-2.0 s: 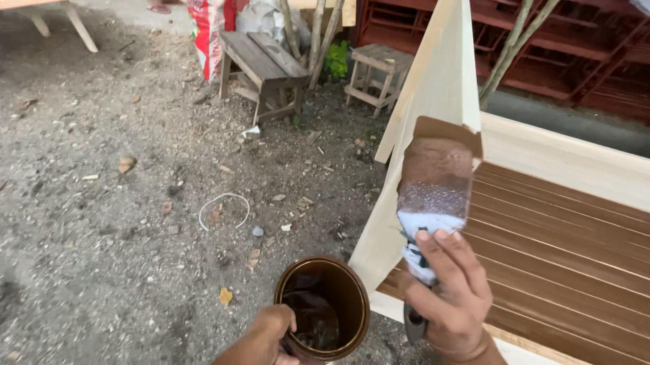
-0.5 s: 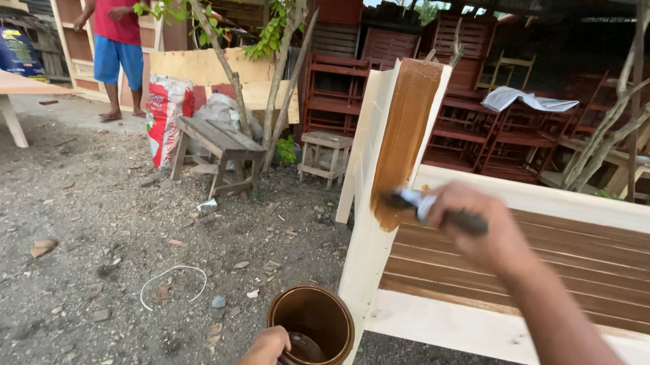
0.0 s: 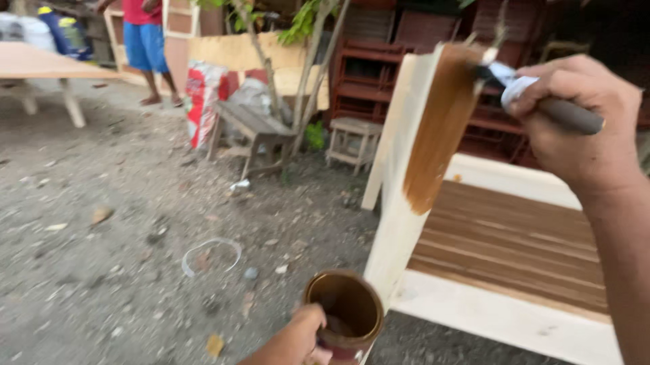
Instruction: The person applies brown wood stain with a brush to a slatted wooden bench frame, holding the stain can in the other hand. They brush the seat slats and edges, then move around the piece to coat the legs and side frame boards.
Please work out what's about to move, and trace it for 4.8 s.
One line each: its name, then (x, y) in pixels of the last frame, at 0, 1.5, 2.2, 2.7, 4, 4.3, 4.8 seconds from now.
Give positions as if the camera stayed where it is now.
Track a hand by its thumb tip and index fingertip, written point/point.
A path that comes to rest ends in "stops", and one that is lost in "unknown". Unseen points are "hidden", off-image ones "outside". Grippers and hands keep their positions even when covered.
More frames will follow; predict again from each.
wide paintbrush with white cloth wrap: (513, 86) (398, 289) (444, 165) (455, 168) (411, 266) (436, 235) (364, 344)
open can of brown wood stain: (342, 315) outside stops
left hand: (323, 314)/(318, 319) (360, 252)/(349, 237) (359, 244)/(351, 220) (369, 228)/(356, 201) (355, 292)/(341, 253) (360, 292)/(340, 258) (339, 323)/(326, 288)
right hand: (527, 103)/(523, 106) (397, 328)/(392, 321) (444, 170)/(450, 168) (456, 203)/(454, 206) (412, 276)/(416, 276) (436, 243)/(444, 247) (374, 361)/(370, 358)

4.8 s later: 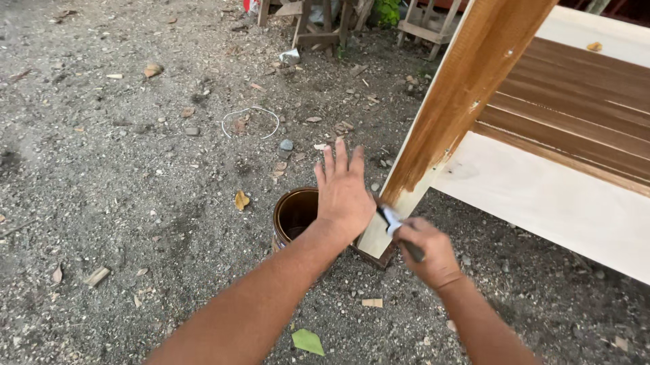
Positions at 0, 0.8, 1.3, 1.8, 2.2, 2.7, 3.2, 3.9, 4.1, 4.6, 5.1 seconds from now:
wide paintbrush with white cloth wrap: (391, 222) (433, 211) (399, 217) (381, 244) (366, 257) (440, 205) (423, 229) (380, 269) (385, 256) (381, 270) (384, 262)
left hand: (363, 191)/(354, 146) (376, 207)/(370, 167) (366, 214)/(358, 180) (371, 222)/(365, 186) (357, 226)/(353, 190) (371, 220)/(364, 179) (376, 211)/(369, 172) (365, 226)/(360, 189) (364, 226)/(358, 190) (360, 225)/(354, 191) (366, 226)/(358, 190)
right hand: (399, 243)/(395, 237) (443, 229)/(437, 230) (404, 231)/(403, 229) (385, 258)/(382, 253) (369, 270)/(361, 265) (443, 223)/(440, 216) (414, 260)/(413, 256) (388, 294)/(383, 287) (392, 269)/(388, 263) (387, 290)/(381, 285) (392, 286)/(384, 275)

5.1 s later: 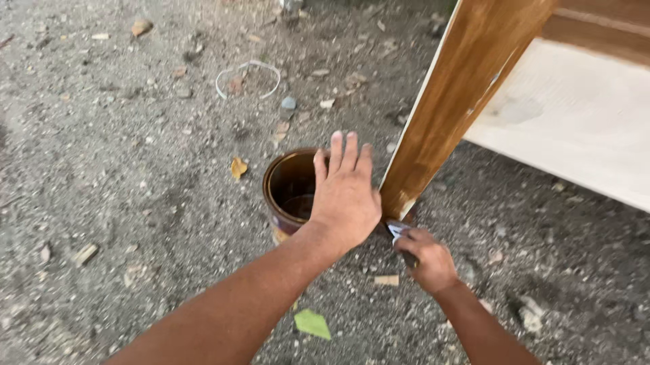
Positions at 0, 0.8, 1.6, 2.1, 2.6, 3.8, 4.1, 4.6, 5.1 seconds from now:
wide paintbrush with white cloth wrap: (398, 232) (422, 208) (413, 189) (376, 233) (383, 231) outside (434, 130) (399, 184) outside
left hand: (374, 190)/(363, 146) (373, 182)/(366, 143) (366, 191)/(359, 154) (361, 196)/(356, 160) (368, 189)/(363, 151) (377, 106)/(373, 70) (354, 114)/(351, 79) (361, 129)/(358, 96) (409, 96)/(408, 61)
right hand: (408, 259)/(399, 248) (415, 248)/(411, 240) (415, 207)/(415, 202) (381, 256)/(372, 247) (390, 253)/(382, 246) (504, 13)/(497, 6) (407, 184)/(399, 168) (406, 210)/(392, 199) outside

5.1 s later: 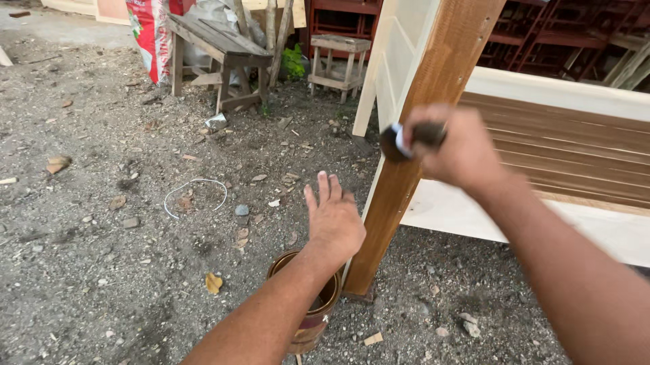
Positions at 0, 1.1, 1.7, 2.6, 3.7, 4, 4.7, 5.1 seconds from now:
wide paintbrush with white cloth wrap: (404, 140) outside outside (394, 224) outside outside (367, 281) (351, 311)
left hand: (350, 217)/(341, 194) (401, 74)/(378, 20) (407, 48)/outside (351, 150)/(339, 104) (367, 145)/(343, 105) (352, 137)/(339, 96) (336, 220)/(328, 185) (322, 238)/(314, 203)
right hand: (417, 152)/(409, 142) outside outside (393, 256)/(390, 249) outside outside (371, 314)/(367, 309) (354, 340)/(346, 337)

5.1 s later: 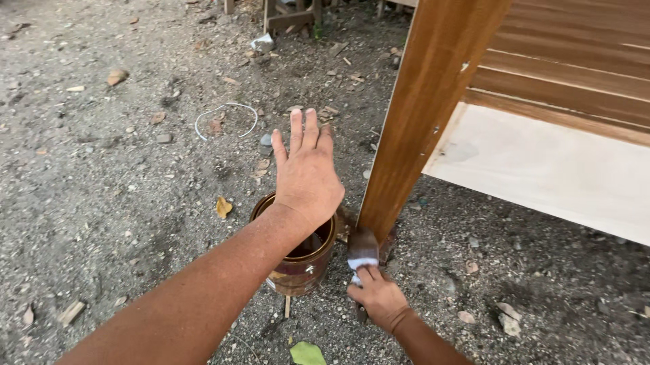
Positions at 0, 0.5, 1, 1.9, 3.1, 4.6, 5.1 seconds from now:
wide paintbrush with white cloth wrap: (363, 264) (367, 250) (427, 130) hidden (304, 220) (515, 170) (462, 235)
left hand: (324, 171)/(321, 126) (321, 176)/(317, 129) (339, 151)/(331, 103) (351, 68)/(346, 16) (282, 159)/(280, 118) (398, 153)/(381, 85) (380, 173)/(364, 114)
right hand: (358, 295)/(351, 289) (375, 275)/(367, 268) (445, 150)/(438, 138) unknown

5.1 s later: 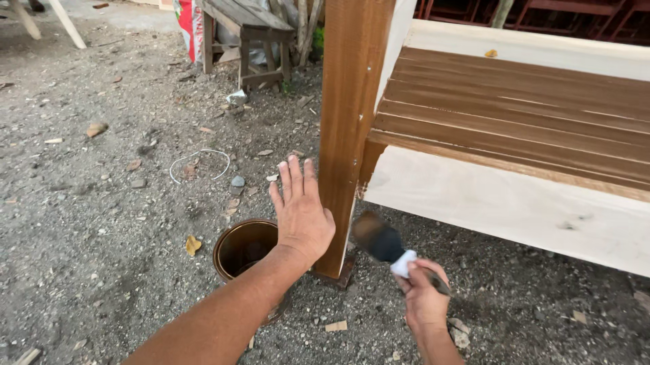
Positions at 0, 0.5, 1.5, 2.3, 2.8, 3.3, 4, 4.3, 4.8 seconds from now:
wide paintbrush with white cloth wrap: (400, 260) (388, 249) (362, 278) (370, 278) (400, 248) (380, 270) (364, 280) (393, 253) (427, 220)
left hand: (320, 207)/(303, 160) (310, 207)/(294, 162) (303, 223)/(288, 179) (301, 226)/(284, 183) (308, 220)/(292, 176) (306, 227)/(290, 183) (293, 229)/(276, 185) (301, 219)/(284, 175) (302, 204)/(284, 158)
right hand: (413, 261)/(419, 258) (394, 257)/(399, 251) (363, 272)/(370, 270) (376, 274)/(382, 271) (406, 252)/(405, 244) (387, 269)/(396, 267) (369, 275)/(375, 271) (408, 256)/(413, 254) (434, 236)/(443, 234)

